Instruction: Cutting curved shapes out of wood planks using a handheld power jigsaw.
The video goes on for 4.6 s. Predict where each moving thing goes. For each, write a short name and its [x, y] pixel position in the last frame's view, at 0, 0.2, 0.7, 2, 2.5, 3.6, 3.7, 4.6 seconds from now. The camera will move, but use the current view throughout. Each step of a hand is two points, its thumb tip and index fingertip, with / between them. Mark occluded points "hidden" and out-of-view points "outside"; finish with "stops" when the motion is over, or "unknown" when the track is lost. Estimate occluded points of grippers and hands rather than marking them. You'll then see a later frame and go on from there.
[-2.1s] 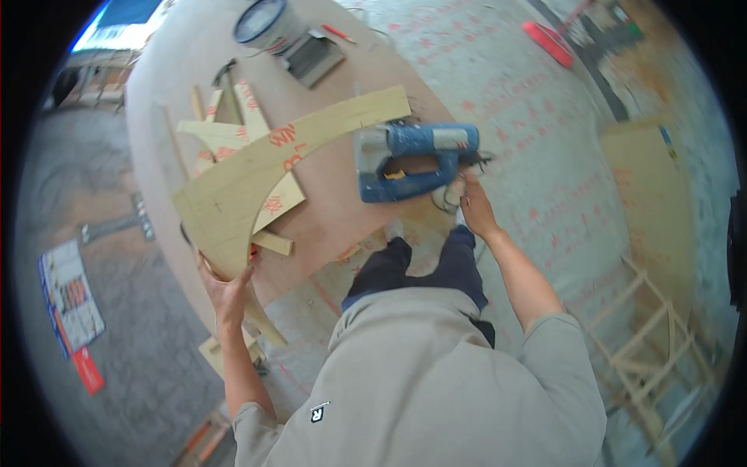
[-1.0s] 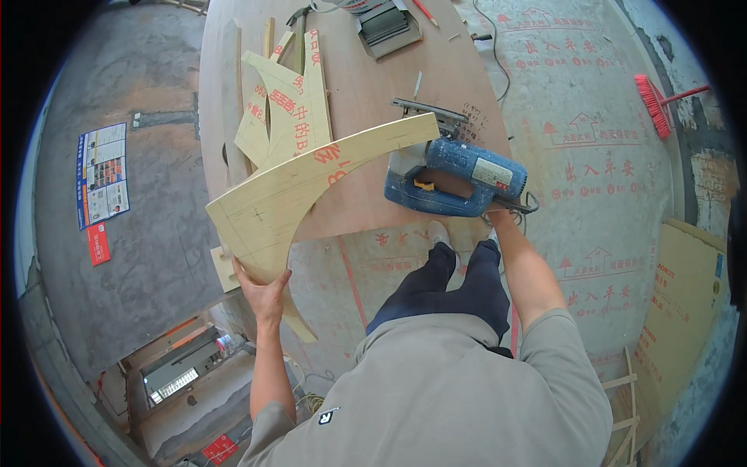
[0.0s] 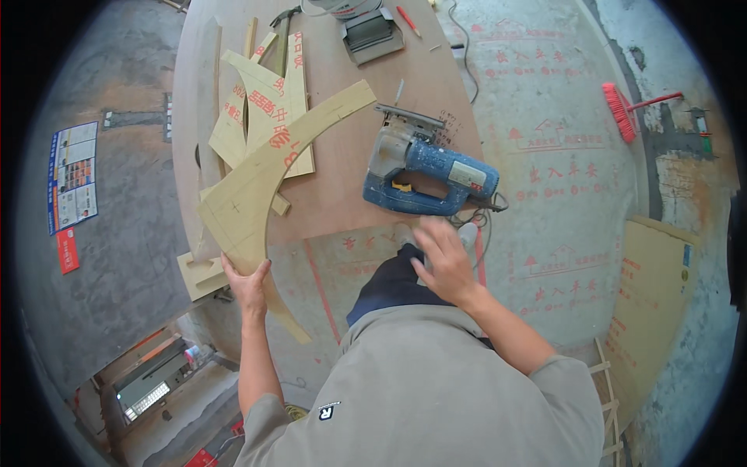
blue power jigsaw: [428, 170] [433, 167] [494, 262] [548, 283] [546, 274] stops
curved plywood piece with small red print: [245, 201] [248, 177] [336, 150] [386, 181] hidden [387, 184] stops
left hand: [268, 263]/[228, 247] [267, 236]/[228, 215] [331, 212]/[298, 171] [442, 176]/[436, 148] unknown
right hand: [418, 260]/[418, 230] [417, 211]/[412, 181] [466, 304]/[474, 273] [560, 325]/[563, 311] [562, 311]/[562, 291] [556, 309]/[560, 296] stops

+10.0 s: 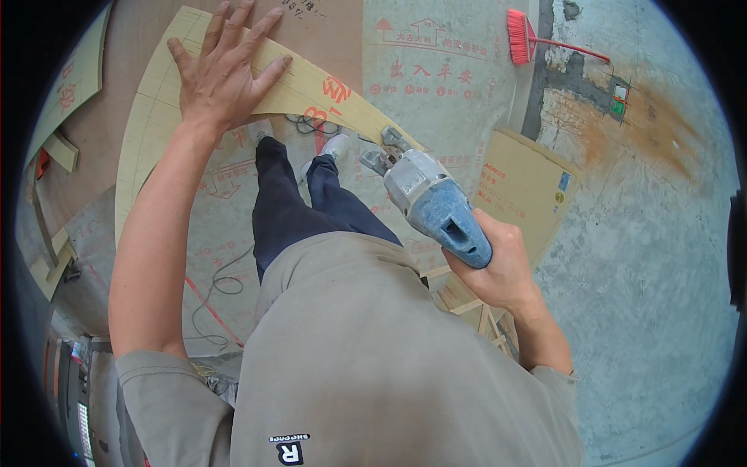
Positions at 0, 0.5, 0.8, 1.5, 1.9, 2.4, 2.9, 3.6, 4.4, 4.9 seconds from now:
blue power jigsaw: [432, 203] [425, 198] [423, 196] [427, 196] [420, 192] [409, 191] [466, 262] [457, 254] [442, 236] [428, 246]
curved plywood piece with small red print: hidden [190, 75] [190, 75] [190, 74] [190, 73] [178, 80] [191, 70] [225, 54] [231, 232] [292, 291]
right hand: [450, 248]/[457, 234] [444, 251]/[450, 227] [441, 249]/[448, 224] [446, 243]/[454, 229] [440, 239]/[448, 225] [432, 240]/[439, 223] [475, 303]/[480, 290] [462, 255]/[463, 253] [445, 230]/[447, 226] [434, 238]/[433, 239]

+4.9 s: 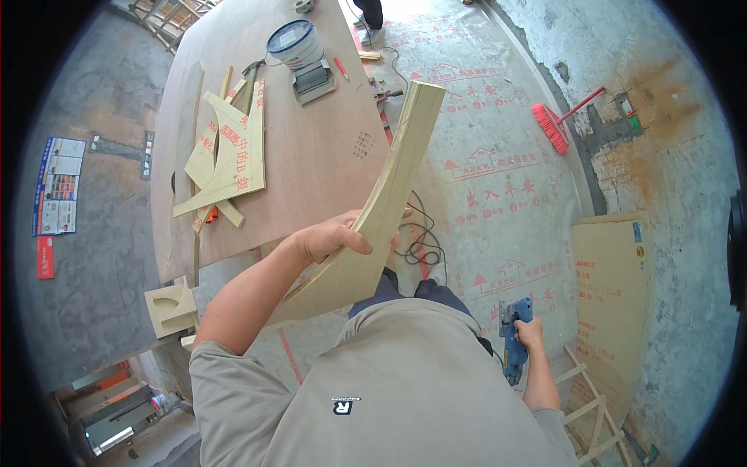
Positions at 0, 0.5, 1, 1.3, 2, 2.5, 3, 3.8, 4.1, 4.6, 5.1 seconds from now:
blue power jigsaw: [514, 333] [509, 334] [516, 308] [513, 295] [506, 288] [505, 303] [507, 289] [514, 256] [498, 274] [476, 283] [436, 261]
curved plywood piece with small red print: [350, 271] [350, 275] [229, 243] [177, 226] [162, 224] [175, 205] stops
curved plywood piece with long red lettering: [243, 167] [243, 167] [243, 167] [243, 167] [243, 167] [240, 174] [317, 216] [377, 160] [377, 157] [356, 147] [345, 152]
left hand: [366, 256]/[406, 213] [369, 251]/[415, 231] [278, 262]/[296, 235] [201, 231]/[206, 209] [172, 206]/[162, 190] [217, 190]/[209, 198] [289, 271]/[280, 276] [391, 205]/[375, 183] [384, 205]/[410, 168] [377, 186]/[388, 142] [379, 167]/[379, 133]
right hand: [517, 323]/[518, 326] [513, 328]/[513, 333] [513, 316]/[516, 320] [511, 303]/[513, 309] [507, 296]/[508, 299] [506, 310]/[505, 316] [512, 288]/[512, 293] [520, 269]/[523, 261] [503, 292]/[508, 286] [481, 316]/[491, 300] [440, 292]/[450, 279]

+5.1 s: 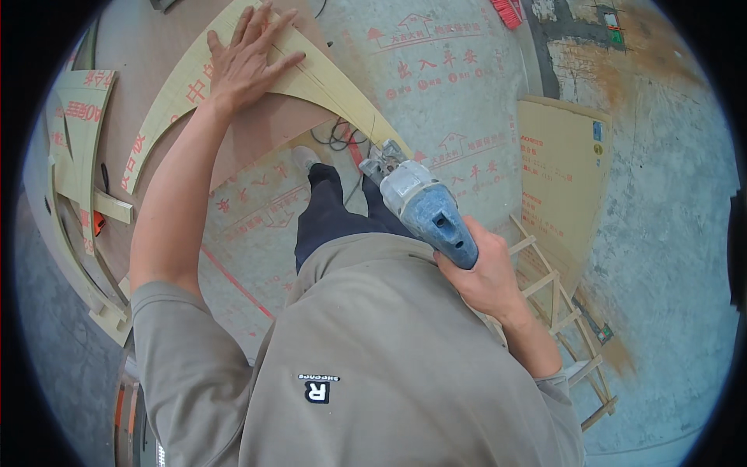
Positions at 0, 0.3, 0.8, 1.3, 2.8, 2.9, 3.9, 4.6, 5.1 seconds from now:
blue power jigsaw: [425, 208] [423, 199] [422, 199] [421, 196] [422, 194] [418, 193] stops
right hand: [439, 255]/[448, 234] [435, 242]/[445, 223] [432, 248]/[443, 229] [433, 243]/[443, 226] [436, 240]/[442, 220] [434, 240]/[439, 219] [427, 233]/[436, 216] [432, 241]/[439, 222] [427, 237]/[435, 219]

